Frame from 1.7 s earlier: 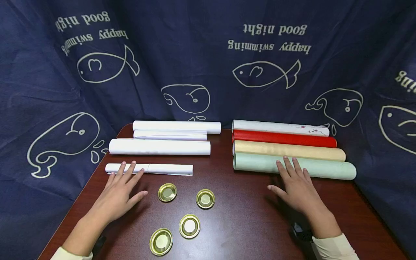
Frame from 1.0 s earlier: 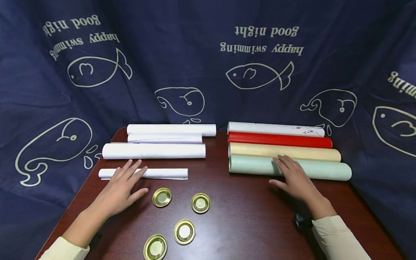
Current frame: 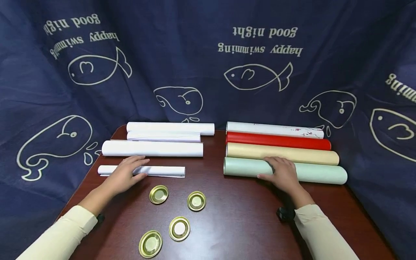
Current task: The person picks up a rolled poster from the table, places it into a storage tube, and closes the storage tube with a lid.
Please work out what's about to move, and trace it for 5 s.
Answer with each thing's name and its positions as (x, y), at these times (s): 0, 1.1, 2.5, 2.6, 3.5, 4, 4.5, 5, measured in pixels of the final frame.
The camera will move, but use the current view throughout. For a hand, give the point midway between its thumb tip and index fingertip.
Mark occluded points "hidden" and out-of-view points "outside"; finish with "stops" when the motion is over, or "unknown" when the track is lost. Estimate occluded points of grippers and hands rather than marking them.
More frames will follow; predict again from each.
thin white rolled poster: (142, 171) (142, 170) (147, 175) (152, 177) (166, 190) (181, 190) (187, 191) (192, 192)
mint green storage tube: (285, 170) (284, 178) (276, 186) (275, 188) (265, 193) stops
left hand: (151, 168) (149, 170) (155, 175) (158, 176) (183, 192) (195, 193) (164, 194) (167, 195)
right hand: (264, 168) (260, 172) (257, 185) (256, 187) (250, 195) (246, 195) stops

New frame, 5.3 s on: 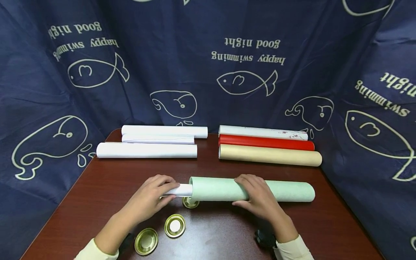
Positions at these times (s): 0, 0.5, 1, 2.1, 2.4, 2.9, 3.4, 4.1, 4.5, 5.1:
thin white rolled poster: (208, 190) (213, 188) (223, 190) hidden hidden hidden hidden hidden hidden hidden
gold metal lid: (191, 201) (191, 201) (191, 201) (191, 200) (192, 200) (182, 199) (185, 189) (194, 192) (194, 196) (196, 193)
left hand: (180, 193) (173, 191) (179, 192) (196, 203) (198, 206) (190, 200) (190, 189) (201, 193) (200, 196) (194, 187)

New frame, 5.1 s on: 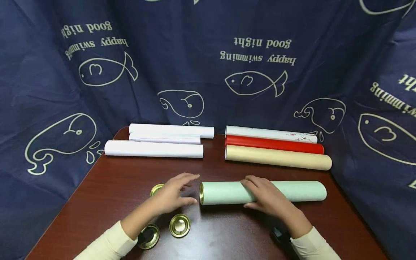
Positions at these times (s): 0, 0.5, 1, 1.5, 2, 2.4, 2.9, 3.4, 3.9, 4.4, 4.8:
long white rolled poster: (154, 149) (154, 149) (154, 149) (153, 150) (152, 154) (151, 157) (149, 159) (148, 158) (148, 158) (149, 163) (151, 167)
mint green storage tube: (263, 192) (279, 171) (281, 169) stops
cream yellow storage tube: (278, 157) (278, 157) (278, 157) (278, 156) (277, 157) (277, 157) (279, 158) (279, 149) (287, 148) (288, 170) (280, 177)
gold metal lid: (202, 194) (223, 167) stops
left hand: (200, 188) (163, 159) (159, 143) (158, 149) (156, 155) (154, 158) (153, 160) (153, 158) (151, 160) (150, 165) (153, 168)
right hand: (247, 194) (262, 171) (265, 166) (274, 153) (271, 156) (271, 158) (272, 157) (273, 148) (274, 147) (278, 169) (272, 179)

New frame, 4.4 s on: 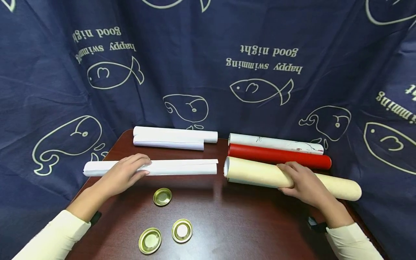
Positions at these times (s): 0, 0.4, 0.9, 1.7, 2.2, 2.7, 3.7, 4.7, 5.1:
long white rolled poster: (151, 168) (153, 172) (161, 175) (190, 183) (195, 185) (197, 186) (240, 192) hidden hidden
cream yellow storage tube: (292, 180) (284, 187) (276, 189) (263, 193) (263, 194) (264, 194) (264, 195) (260, 194) (260, 193)
left hand: (153, 168) (156, 173) (166, 176) (193, 187) (151, 179) (153, 183) (185, 183) (200, 182) (195, 181)
right hand: (282, 177) (276, 187) (270, 190) (257, 194) (256, 196) (257, 196) (258, 196) (254, 195) (255, 194)

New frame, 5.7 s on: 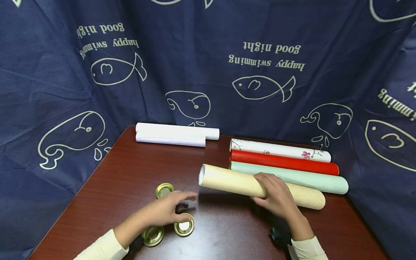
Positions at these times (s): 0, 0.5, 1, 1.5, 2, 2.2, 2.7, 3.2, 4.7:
cream yellow storage tube: (262, 187) (262, 186) (260, 190) (258, 191) (258, 191) (259, 191) (282, 189) (288, 183) (288, 179)
red storage tube: (285, 162) (285, 162) (285, 162) (285, 162) (285, 162) (285, 162) (285, 162) (285, 162) (281, 148)
gold metal lid: (184, 225) (185, 229) (185, 189) (195, 181) (195, 183) (197, 184) (218, 180) (225, 177) (230, 172)
left hand: (198, 207) (194, 231) (193, 191) (201, 181) (202, 183) (203, 183) (187, 193) (184, 194) (177, 142)
right hand: (257, 187) (258, 187) (255, 190) (253, 192) (253, 192) (254, 192) (270, 189) (275, 182) (279, 145)

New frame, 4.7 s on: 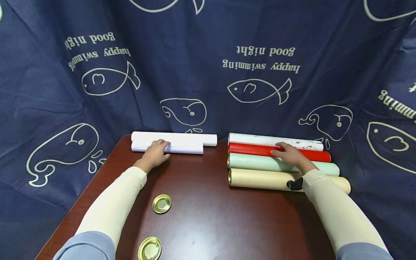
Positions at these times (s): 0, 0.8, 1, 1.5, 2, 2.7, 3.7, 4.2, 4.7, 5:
short white rolled poster: (168, 147) (161, 151) (157, 153) (142, 164) (140, 175) (137, 180) (136, 178) (142, 181) (153, 187) (160, 190)
long white rolled poster: (174, 138) (174, 138) (174, 138) (169, 139) (156, 138) (151, 144) stops
red storage tube: (280, 152) (275, 152) (273, 153) (260, 152) (247, 151) (242, 152) (257, 143) (273, 173) (282, 192) (282, 198)
left hand: (174, 149) (170, 152) (165, 153) (151, 164) (150, 174) (147, 178) (142, 180) (152, 181) (164, 188) (173, 192)
right hand: (278, 149) (268, 151) (266, 150) (252, 147) (236, 148) (225, 149) (241, 146) (256, 172) (260, 191) (256, 196)

